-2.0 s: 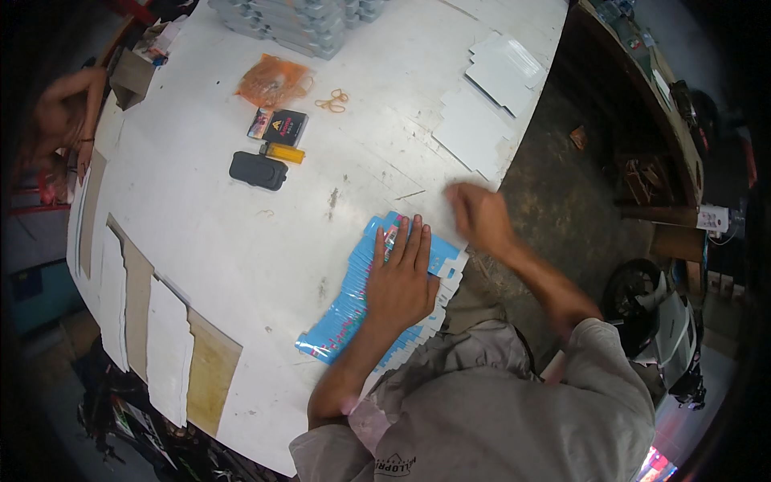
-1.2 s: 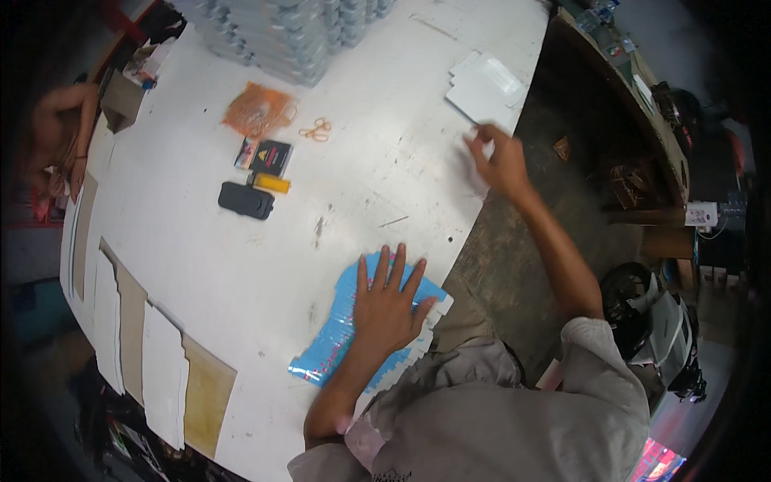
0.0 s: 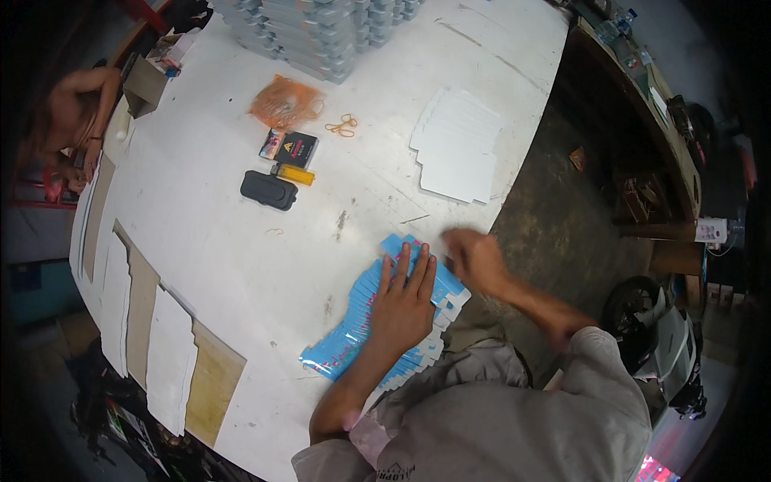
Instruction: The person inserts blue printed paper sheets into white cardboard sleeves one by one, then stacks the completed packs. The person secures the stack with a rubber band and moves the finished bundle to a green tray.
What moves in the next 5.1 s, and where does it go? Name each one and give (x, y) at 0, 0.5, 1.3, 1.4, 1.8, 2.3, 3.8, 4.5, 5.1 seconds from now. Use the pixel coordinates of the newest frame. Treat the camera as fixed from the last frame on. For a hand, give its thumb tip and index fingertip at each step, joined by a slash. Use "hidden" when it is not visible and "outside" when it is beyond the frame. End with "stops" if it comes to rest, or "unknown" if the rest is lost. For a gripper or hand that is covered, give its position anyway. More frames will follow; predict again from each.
white and blue carton blank: (428, 268) (432, 274) (435, 241) (435, 237) (429, 242) (429, 231) hidden hidden hidden
white and blue carton blank: (455, 154) (455, 154) (455, 154) (455, 154) (455, 154) (455, 154) (412, 240) hidden hidden
white and blue carton blank: hidden hidden hidden hidden hidden hidden (454, 141) (454, 148) (444, 164)
left hand: (427, 298)/(430, 258) (431, 299)/(427, 252) (430, 300)/(429, 255) (431, 303)/(428, 258) (435, 300)/(415, 268) (418, 297)/(408, 264) (422, 302)/(420, 261) (426, 307)/(417, 269) (421, 305)/(414, 260)
right hand: (447, 246)/(445, 223) (440, 269)/(433, 254) (436, 272)/(432, 256) (442, 260)/(438, 248) (423, 274)/(438, 230) (434, 254)/(431, 231) (436, 250)/(424, 235) (460, 186)/(458, 167) (430, 260)/(426, 252)

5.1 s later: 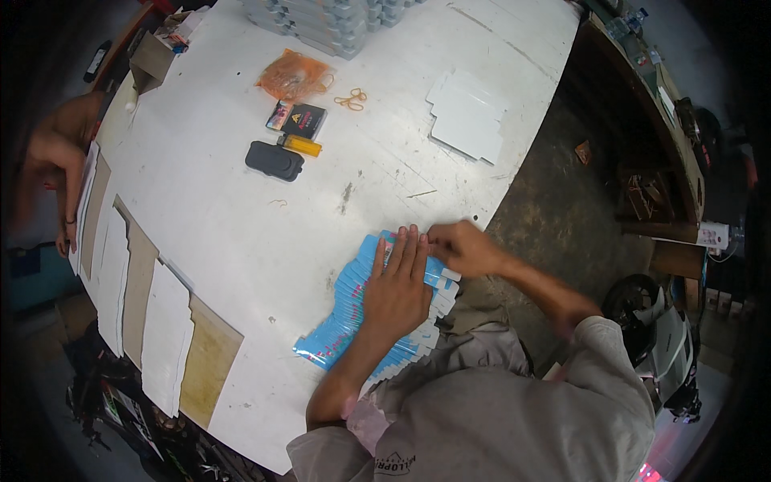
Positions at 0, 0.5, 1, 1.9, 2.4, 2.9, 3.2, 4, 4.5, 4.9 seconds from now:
stack of folded blue cartons: (358, 307) (358, 307) (358, 307) (358, 307) (358, 307) (358, 307) (358, 307) (358, 307) (356, 327) (355, 334)
white and blue carton blank: (465, 122) (465, 122) (428, 189) hidden hidden hidden hidden hidden hidden hidden
white and blue carton blank: hidden hidden (463, 118) (451, 149) (416, 212) hidden hidden hidden hidden hidden
white and blue carton blank: hidden hidden hidden hidden (437, 183) (440, 184) (436, 190) (433, 238) hidden hidden
left hand: (426, 283)/(421, 236) (431, 280)/(427, 240) (430, 280)/(426, 244) (431, 276)/(424, 253) (431, 277)/(426, 239) (432, 278)/(416, 240) (427, 277)/(417, 238) (430, 289)/(412, 249) (351, 271)/(341, 241) (419, 299)/(369, 270)
right hand: (437, 238)/(433, 230) (443, 220)/(434, 204) (446, 203)/(441, 177) (463, 179)/(459, 167) (432, 219)/(428, 204) (443, 214)/(438, 192) (446, 205)/(442, 180) (437, 230)/(429, 222) (385, 332)/(360, 265) (385, 304)/(358, 258)

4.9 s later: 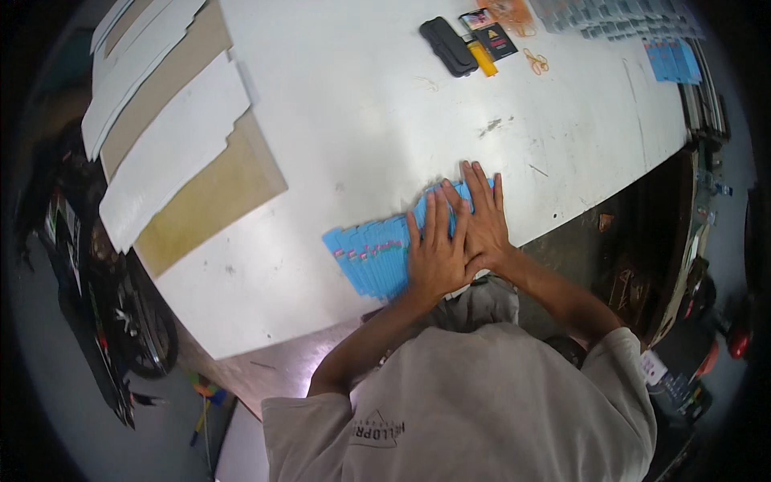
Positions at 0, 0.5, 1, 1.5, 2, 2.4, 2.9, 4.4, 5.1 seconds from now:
stack of folded blue cartons: (410, 247) (412, 242) (403, 243) (430, 226) (421, 216) (424, 229) (424, 236) (421, 229) (421, 230)
left hand: (488, 249)/(464, 198) (412, 237)/(355, 209) (374, 251)/(337, 246) (464, 258)/(393, 224) (426, 242)/(396, 186) (431, 249)/(420, 189) (432, 267)/(421, 203) (372, 185)/(396, 186) (375, 187)/(397, 185)
right hand: (440, 234)/(446, 179) (431, 228)/(437, 175) (423, 230)/(430, 178) (489, 193)/(442, 165) (458, 227)/(464, 178) (444, 256)/(442, 206) (468, 255)/(486, 198) (407, 293)/(401, 227) (421, 284)/(412, 223)

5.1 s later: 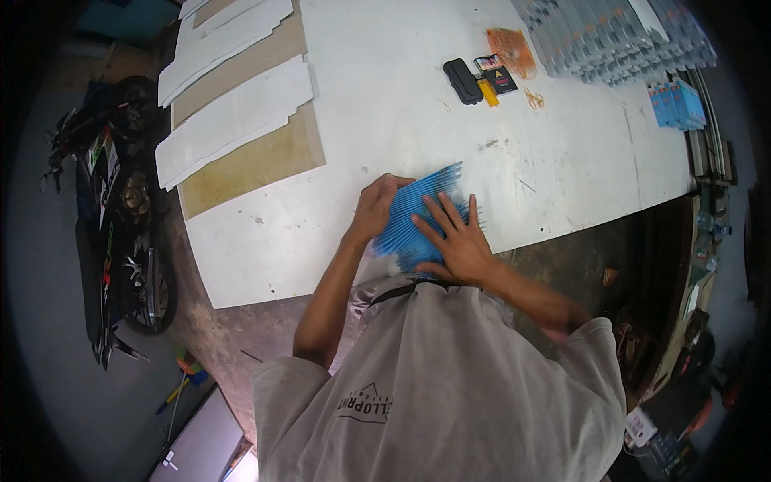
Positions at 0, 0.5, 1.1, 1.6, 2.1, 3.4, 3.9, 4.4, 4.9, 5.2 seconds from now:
stack of folded blue cartons: (424, 221) (433, 230) (434, 219) (436, 228) (438, 240) (427, 241) (428, 225) (422, 217) stops
left hand: (393, 175)/(410, 183) (392, 182)/(404, 179) (403, 181)/(381, 147) (406, 215)/(391, 173) (409, 249)/(389, 198) (410, 268)/(378, 208) (404, 262)/(383, 205) (414, 258)/(379, 198) (410, 250)/(378, 198) (410, 246)/(373, 194)
right hand: (417, 267)/(417, 213) (465, 187)/(453, 169) (462, 171)/(448, 163) (487, 206)/(465, 175) (489, 256)/(473, 204) (462, 274)/(463, 209) (448, 260)/(466, 197) (429, 247)/(460, 185) (433, 250)/(464, 187) (431, 241)/(460, 183)

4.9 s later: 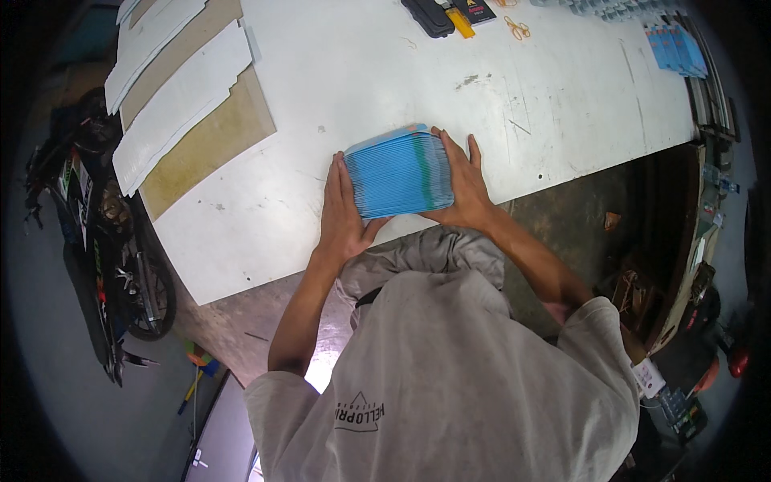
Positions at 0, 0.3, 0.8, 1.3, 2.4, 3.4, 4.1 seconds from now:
left hand: (390, 212)/(342, 159) (389, 207)/(336, 155) (394, 210)/(336, 155) (391, 206)/(359, 152) (391, 197)/(375, 151) (397, 208)/(347, 121) (394, 216)/(349, 130)
right hand: (415, 209)/(443, 133) (413, 199)/(437, 130) (416, 203)/(436, 130) (416, 203)/(436, 127) (450, 176)/(463, 106) (427, 199)/(424, 114) (429, 210)/(430, 112)

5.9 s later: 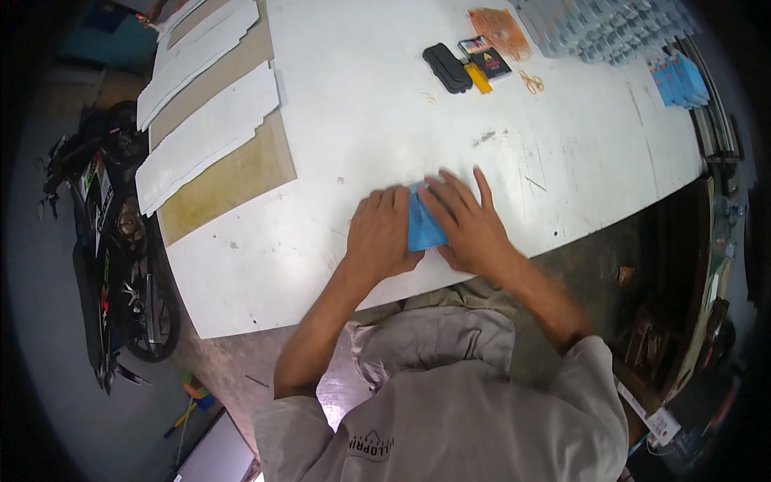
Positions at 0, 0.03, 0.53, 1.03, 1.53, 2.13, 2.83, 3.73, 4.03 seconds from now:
stack of folded blue cartons: (424, 217) (424, 215) (420, 211) (421, 209) (417, 216) (419, 219) (421, 220) (419, 211) (446, 216)
left hand: (413, 242)/(406, 195) (413, 242)/(406, 196) (422, 242)/(408, 188) (417, 246)/(404, 183) (414, 244)/(405, 187) (406, 236)/(405, 191) (410, 234)/(406, 193) (391, 211)/(381, 188) (423, 226)/(417, 209)
right hand: (440, 245)/(422, 193) (440, 245)/(424, 198) (440, 246)/(423, 213) (445, 264)/(426, 223) (441, 250)/(423, 217) (442, 250)/(422, 223) (445, 250)/(427, 228) (461, 253)/(463, 227) (455, 241)/(454, 219)

